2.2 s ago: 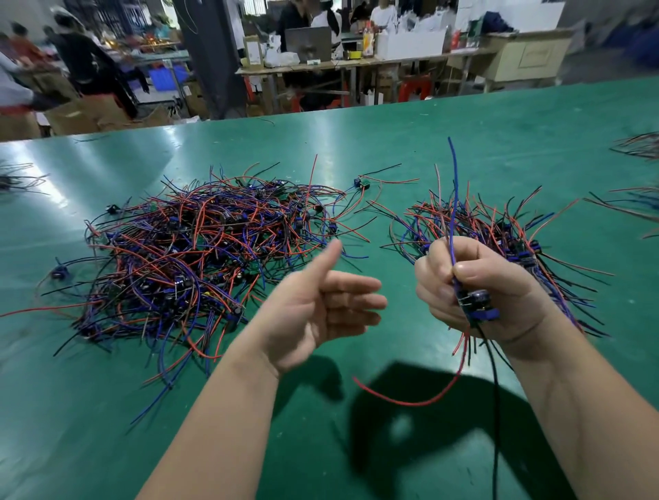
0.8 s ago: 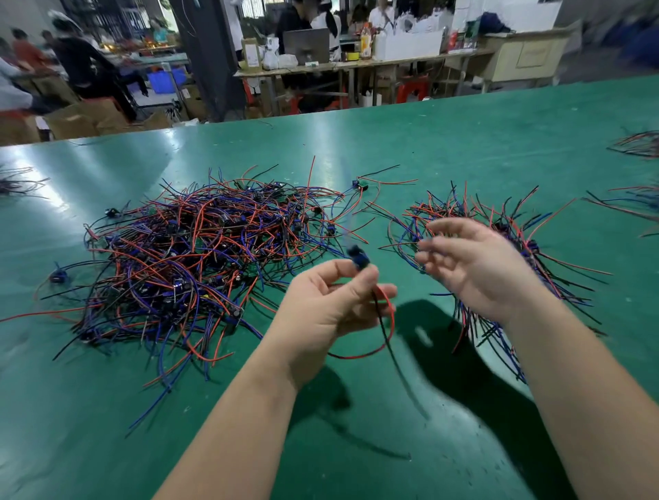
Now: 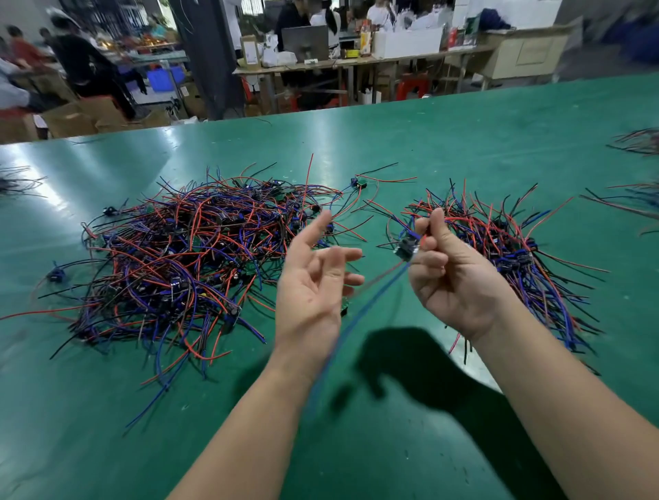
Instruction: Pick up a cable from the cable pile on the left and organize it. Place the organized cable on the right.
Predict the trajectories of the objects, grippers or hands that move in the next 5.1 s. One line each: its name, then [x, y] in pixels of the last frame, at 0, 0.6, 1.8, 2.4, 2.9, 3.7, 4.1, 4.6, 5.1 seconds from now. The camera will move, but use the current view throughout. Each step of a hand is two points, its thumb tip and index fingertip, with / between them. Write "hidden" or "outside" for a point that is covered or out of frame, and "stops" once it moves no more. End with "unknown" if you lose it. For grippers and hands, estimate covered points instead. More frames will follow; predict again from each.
four-wire cable with small circuit board: [406, 249] [382, 296] [374, 275] [468, 267] [461, 263] hidden hidden hidden hidden
four-wire cable with small circuit board: hidden hidden hidden [339, 306] [345, 306] [371, 256] [388, 257] [382, 280] [387, 307]
left hand: [343, 240]/[336, 215] [398, 308]/[386, 307] [377, 299]/[375, 278] [324, 298]/[317, 279] [334, 296]/[324, 284] [376, 281]/[373, 278] [388, 285]/[403, 290] [388, 283]/[381, 282] [401, 314]/[395, 316]
right hand: [432, 213]/[416, 224] [378, 270]/[375, 279] [365, 280]/[366, 268] [462, 278]/[463, 267] [455, 274]/[460, 265] [383, 258]/[366, 260] [393, 247]/[397, 243] [368, 263]/[378, 251] [369, 265]/[376, 267]

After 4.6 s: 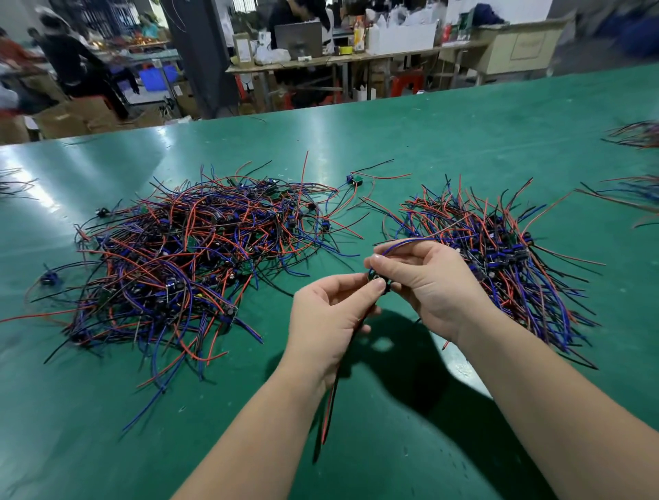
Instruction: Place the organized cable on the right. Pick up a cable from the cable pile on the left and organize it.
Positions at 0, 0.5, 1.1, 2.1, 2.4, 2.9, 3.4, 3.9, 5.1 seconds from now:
four-wire cable with small circuit board: [379, 278] [384, 305] [407, 349] [432, 261] [402, 296] [402, 371] [362, 292] [478, 224] hidden
left hand: [385, 281]/[378, 280] [399, 312]/[392, 314] [421, 364]/[429, 347] [367, 331]/[384, 289] [378, 288]/[384, 289] [407, 359]/[412, 360] [361, 285]/[366, 290] [336, 272]/[351, 274] [272, 296]/[260, 298]
right hand: [365, 261]/[375, 249] [365, 263]/[373, 265] [430, 217]/[435, 231] [421, 222]/[407, 235] [385, 261]/[383, 271] [428, 224]/[434, 238] [347, 298]/[350, 285] [473, 227]/[474, 214] [431, 248]/[427, 248]

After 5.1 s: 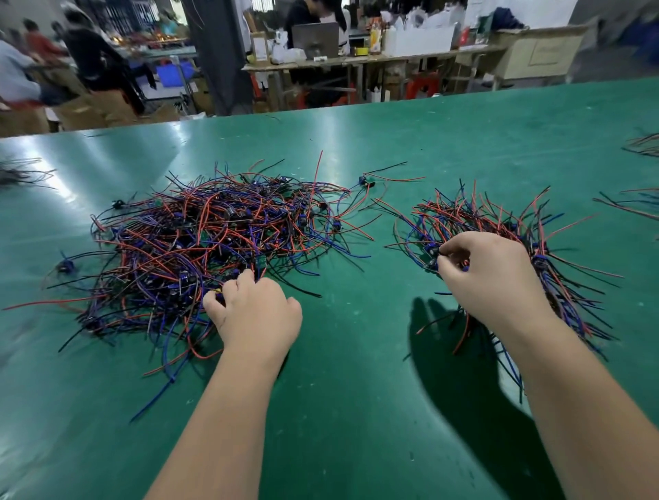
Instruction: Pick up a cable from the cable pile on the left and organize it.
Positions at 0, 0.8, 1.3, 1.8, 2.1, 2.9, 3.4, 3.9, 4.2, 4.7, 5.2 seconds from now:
four-wire cable with small circuit board: hidden [248, 278] [284, 209] [403, 219] [421, 239] [412, 356] [360, 251] [398, 279] [397, 289] [378, 295] [431, 237]
left hand: [282, 293]/[270, 294] [287, 288]/[259, 289] [308, 258]/[282, 216] [386, 289]/[393, 244] [412, 296]/[412, 297] [432, 349]/[435, 348] [365, 263]/[353, 251] [397, 282]/[395, 281] [404, 304]/[380, 280] [391, 302]/[373, 284] [333, 244]/[363, 270]
right hand: [444, 251]/[440, 251] [432, 256]/[423, 253] [421, 254]/[410, 254] [424, 227]/[411, 209] [430, 225]/[416, 224] [426, 240]/[428, 233] [399, 291]/[380, 267] [404, 259]/[393, 259] [397, 275]/[388, 279] [498, 213]/[504, 201] [429, 248]/[422, 234]

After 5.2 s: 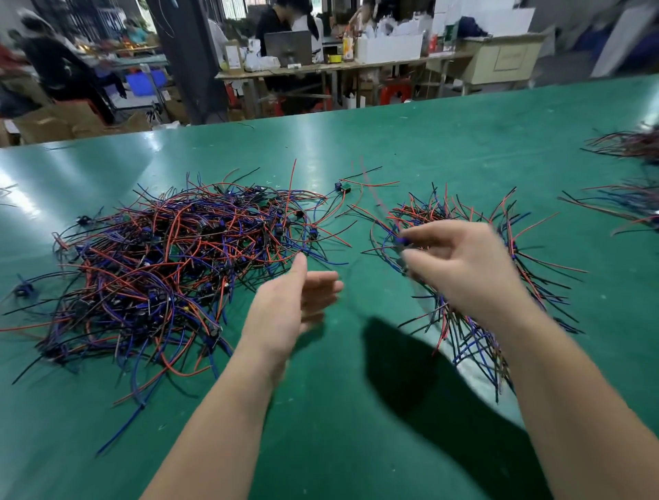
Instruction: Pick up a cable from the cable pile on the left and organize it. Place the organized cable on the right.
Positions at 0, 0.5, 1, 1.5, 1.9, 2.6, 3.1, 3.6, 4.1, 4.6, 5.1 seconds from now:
four-wire cable with small circuit board: [403, 243] [512, 276] [517, 281] hidden hidden hidden hidden hidden hidden hidden hidden
four-wire cable with small circuit board: hidden hidden hidden [243, 272] [355, 220] [389, 265] [364, 302] [405, 353] [391, 301] [380, 260] [386, 315]
left hand: [306, 255]/[338, 279] [248, 310]/[232, 301] [228, 311]/[233, 296] [237, 268]/[239, 258] [347, 280]/[336, 268] [397, 334]/[372, 308] [368, 296]/[370, 298] [410, 343]/[405, 330] [401, 310]/[380, 300] [357, 309]/[379, 279] [394, 336]/[390, 325]
right hand: [402, 254]/[394, 240] [509, 287]/[510, 280] [514, 286]/[521, 286] [437, 238]/[429, 242] [387, 233]/[358, 244] [383, 246]/[384, 243] [352, 273]/[350, 289] [409, 231]/[411, 232] [402, 239]/[403, 225] [383, 247]/[368, 249] [401, 233]/[407, 240]

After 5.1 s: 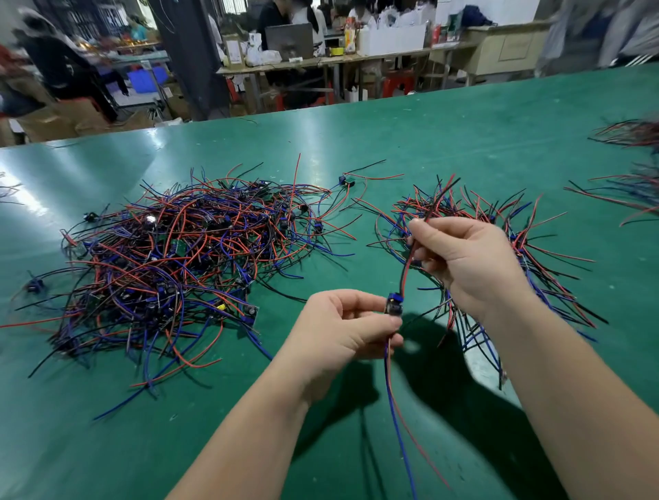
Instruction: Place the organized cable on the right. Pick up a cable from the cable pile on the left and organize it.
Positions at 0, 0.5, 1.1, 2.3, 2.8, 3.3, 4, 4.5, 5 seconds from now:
four-wire cable with small circuit board: [393, 305] [378, 285] [408, 252] hidden hidden hidden hidden hidden hidden
four-wire cable with small circuit board: hidden hidden hidden [351, 283] [355, 269] [365, 281] [388, 285] [406, 352] [338, 247]
left hand: [401, 326]/[398, 315] [385, 305]/[381, 296] [346, 294]/[351, 275] [365, 292]/[353, 217] [365, 274]/[356, 250] [377, 288]/[371, 264] [383, 285]/[373, 294] [414, 359]/[425, 339] [340, 262]/[326, 262]
right hand: [407, 223]/[414, 230] [457, 201]/[458, 199] [404, 252]/[404, 250] [354, 276]/[357, 275] [373, 266]/[373, 240] [370, 270]/[367, 269] [376, 264]/[376, 265] [413, 223]/[418, 222] [394, 254]/[387, 243]

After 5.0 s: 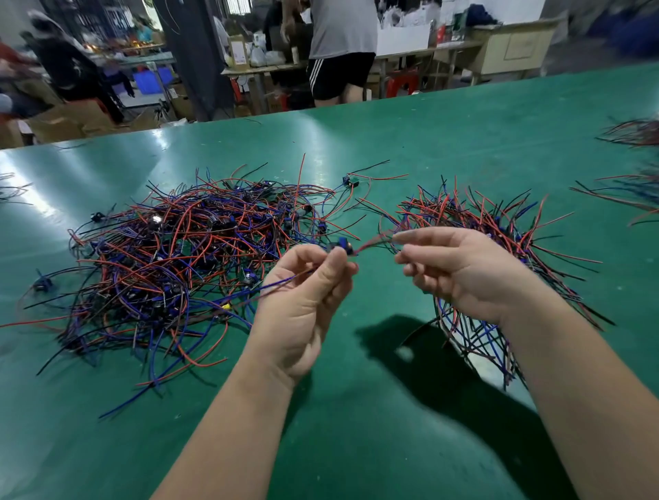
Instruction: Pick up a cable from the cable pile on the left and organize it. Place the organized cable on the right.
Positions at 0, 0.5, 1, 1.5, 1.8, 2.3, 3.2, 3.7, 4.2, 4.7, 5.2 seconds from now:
four-wire cable with small circuit board: [343, 247] [396, 278] [409, 374] [362, 285] [406, 237] [422, 255] hidden hidden hidden hidden hidden
four-wire cable with small circuit board: hidden hidden hidden hidden hidden hidden [376, 270] [393, 309] [392, 308] [383, 274] [398, 319]
left hand: [345, 263]/[331, 263] [402, 294]/[379, 275] [418, 374]/[413, 359] [354, 274]/[365, 283] [296, 268]/[311, 262] [262, 287]/[279, 275] [392, 284]/[361, 247] [402, 312]/[405, 300] [412, 318]/[412, 308] [407, 296]/[377, 273] [415, 319]/[403, 305]
right hand: [399, 255]/[392, 243] [395, 252]/[386, 251] [423, 217]/[431, 224] [355, 300]/[358, 280] [398, 245]/[402, 235] [418, 255]/[418, 256] [382, 256]/[376, 255] [402, 239]/[404, 238] [444, 210]/[440, 222] [396, 254]/[385, 248] [391, 251]/[400, 257]

